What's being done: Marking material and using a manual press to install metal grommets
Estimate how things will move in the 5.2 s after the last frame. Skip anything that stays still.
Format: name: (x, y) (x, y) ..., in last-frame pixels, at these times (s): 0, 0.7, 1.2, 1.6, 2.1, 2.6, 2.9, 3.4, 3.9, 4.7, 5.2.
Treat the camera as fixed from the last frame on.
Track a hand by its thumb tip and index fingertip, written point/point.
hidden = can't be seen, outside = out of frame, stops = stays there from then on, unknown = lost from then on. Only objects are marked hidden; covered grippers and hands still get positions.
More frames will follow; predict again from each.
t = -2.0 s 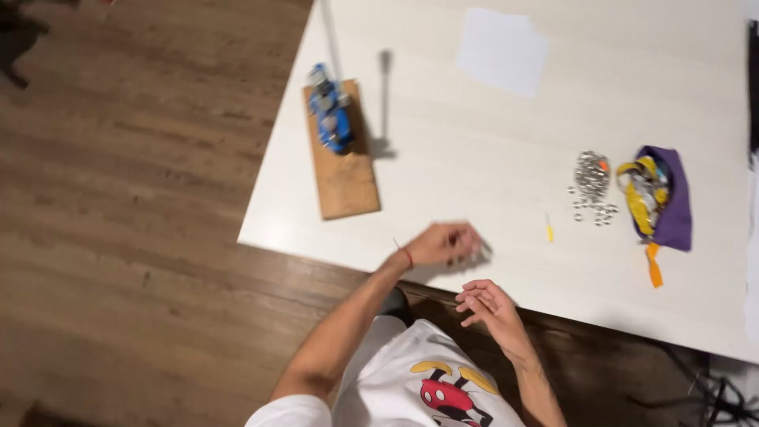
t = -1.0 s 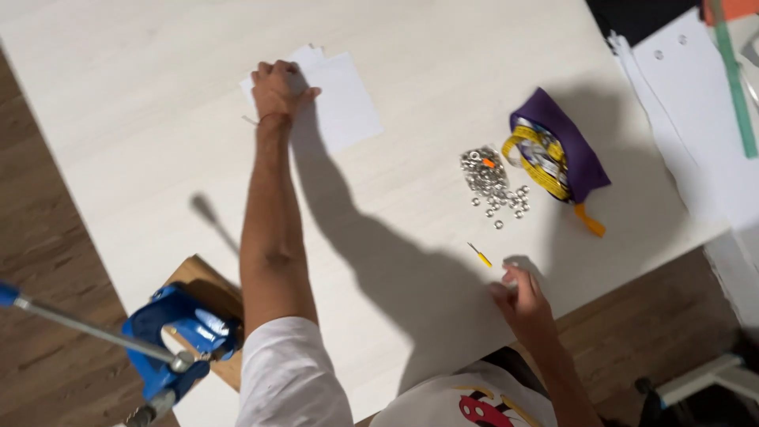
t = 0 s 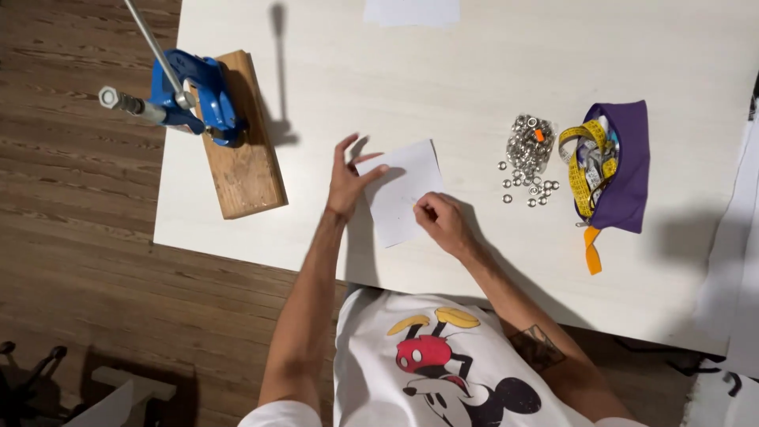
white fabric square: (401, 192) (416, 198) (413, 194) (412, 192) stops
left hand: (389, 168)/(354, 133) (386, 223)/(384, 221) (382, 220)/(380, 220) (382, 218)/(380, 217) (384, 219)/(381, 218) (387, 218)/(383, 213) (393, 226)/(379, 205) (396, 225)/(383, 204) stops
right hand: (412, 208)/(415, 209) (412, 218)/(412, 215) (410, 216)/(408, 213) (410, 216)/(408, 213) (410, 215)/(405, 212) (410, 219)/(409, 216) (409, 218)/(407, 213) (412, 217)/(408, 214) (407, 218)/(407, 215) (400, 231)/(405, 226) (401, 226)/(405, 227)

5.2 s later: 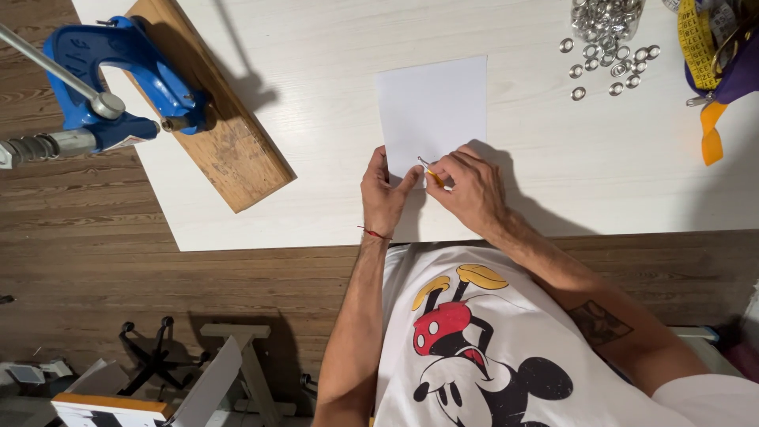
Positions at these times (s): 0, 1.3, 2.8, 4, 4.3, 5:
yellow-handled seam ripper: (431, 170) (427, 156) (421, 151) (459, 150) (458, 147) (473, 162)
left hand: (422, 167)/(406, 148) (405, 164)/(405, 156) (405, 162)/(407, 151) (406, 162)/(404, 151) (447, 158)/(433, 154) (443, 162)/(418, 157)
right hand: (431, 173)/(437, 175) (438, 154)/(428, 159) (418, 144)/(418, 137) (462, 159)/(458, 152) (463, 152)/(460, 151) (474, 165)/(474, 159)

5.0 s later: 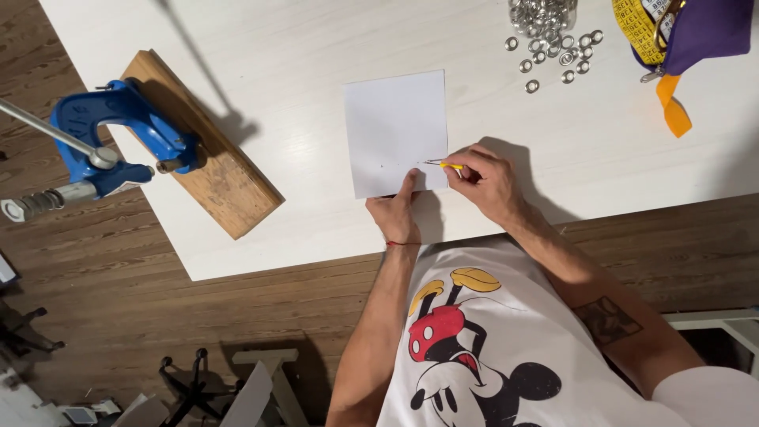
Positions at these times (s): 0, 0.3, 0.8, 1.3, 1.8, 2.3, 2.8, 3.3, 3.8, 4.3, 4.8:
yellow-handled seam ripper: (445, 165) (444, 166) (442, 166) (439, 169) (433, 172) (429, 171) (427, 172) (429, 178) (427, 175) (427, 176) (433, 172)
left hand: (418, 168)/(396, 167) (419, 168)/(396, 167) (419, 167)/(395, 166) (424, 165)/(397, 164) (432, 168)/(399, 164) (435, 172)/(401, 163) (432, 171)/(400, 162) (413, 179)/(405, 178) (411, 180)/(405, 180) stops
right hand: (446, 168)/(444, 162) (446, 168)/(445, 164) (444, 169)/(442, 164) (442, 173)/(440, 168) (438, 174)/(434, 171) (435, 170)/(432, 168) (432, 176)/(428, 173) (431, 185)/(434, 180) (429, 182)/(433, 179) (428, 181)/(433, 178) (436, 177)/(433, 168)

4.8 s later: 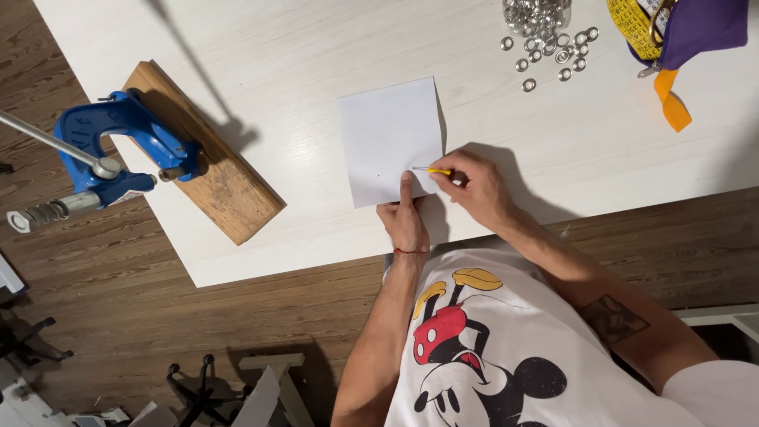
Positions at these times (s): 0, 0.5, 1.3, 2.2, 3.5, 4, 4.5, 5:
yellow-handled seam ripper: (433, 171) (427, 158) (421, 158) (420, 159) (422, 160) (426, 150) (491, 133) (504, 135)
left hand: (409, 185)/(404, 184) (406, 188)/(400, 189) (405, 186)/(400, 186) (406, 183)/(398, 190) (408, 183)/(401, 191) (408, 183)/(400, 191) (417, 198)/(416, 210) (425, 207)/(414, 191)
right hand: (436, 175)/(433, 167) (437, 151)/(430, 154) (425, 156)/(420, 156) (423, 155)/(420, 156) (427, 160)/(421, 160) (433, 148)/(426, 152) (490, 138)/(489, 129) (498, 149)/(499, 134)

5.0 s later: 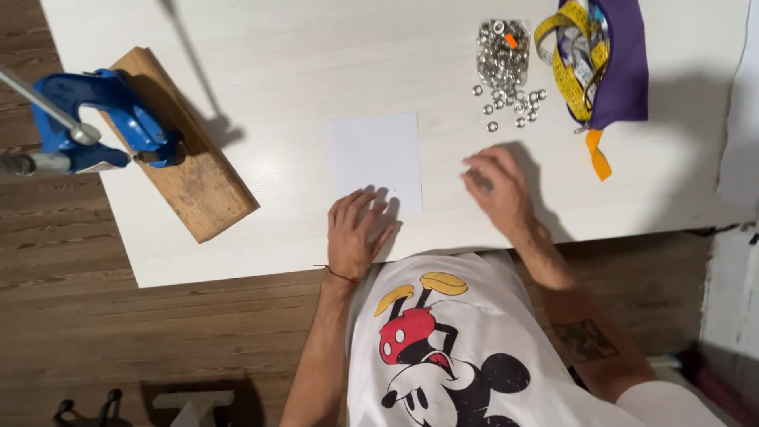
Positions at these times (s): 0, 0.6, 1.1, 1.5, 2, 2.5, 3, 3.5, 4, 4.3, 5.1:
white fabric square: (377, 164) (363, 173) (281, 233) (278, 284) (319, 334) (351, 277) (368, 288) (365, 281) (374, 284) (371, 300) (352, 270)
left hand: (394, 221)/(386, 205) (357, 202)/(358, 190) (270, 222)/(269, 222) (282, 261)/(273, 259) (327, 338)/(307, 306) (325, 286)/(324, 272) (345, 265)/(351, 265) (341, 318)/(350, 311) (352, 308)/(370, 315) (350, 347)/(353, 334) (317, 249)/(329, 264)
right hand: (462, 176)/(464, 163) (391, 179)/(375, 183) (305, 219)/(306, 210) (323, 257)/(324, 246) (375, 336)/(378, 334) (406, 270)/(395, 226) (386, 221)/(386, 233) (363, 241)/(372, 255) (374, 233)/(371, 256) (361, 267)/(375, 283) (361, 217)/(360, 228)

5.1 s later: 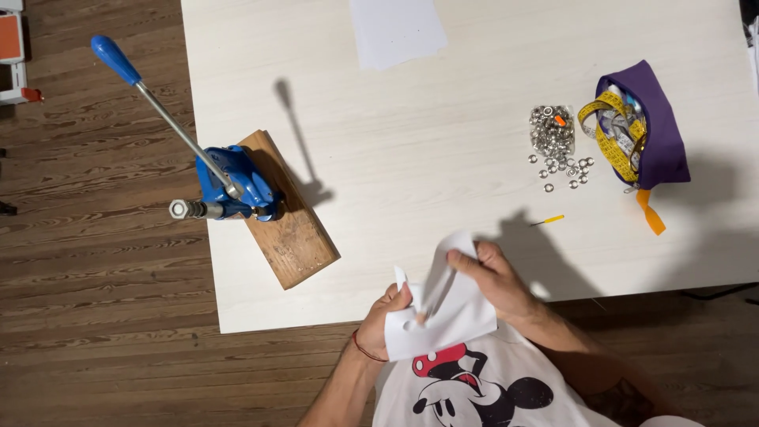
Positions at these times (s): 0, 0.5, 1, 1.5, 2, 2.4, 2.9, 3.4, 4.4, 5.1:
white fabric square: (441, 306) (449, 264) (443, 261) (419, 247) (467, 262) (466, 268) (458, 270) (450, 262) (346, 271) (267, 232)
silver metal grommet: (548, 187) (548, 187) (548, 187) (519, 208) (482, 234) (446, 259) (454, 270) (453, 270) (338, 247) hidden
left hand: (405, 288)/(418, 302) (415, 252)/(425, 256) (404, 264)/(406, 263) (396, 248)/(397, 248) (450, 261)/(445, 259) (443, 256)/(435, 259) (446, 268)/(444, 260) (448, 278)/(432, 246) (334, 248)/(306, 226) (252, 205)/(227, 195)
right hand: (451, 256)/(449, 267) (478, 233)/(474, 246) (539, 197)/(507, 211) (548, 190)/(544, 186) (472, 251)/(463, 241) (453, 259)/(453, 257) (464, 273)/(461, 262) (458, 271)/(456, 256) (345, 241)/(344, 221) (248, 209)/(263, 182)

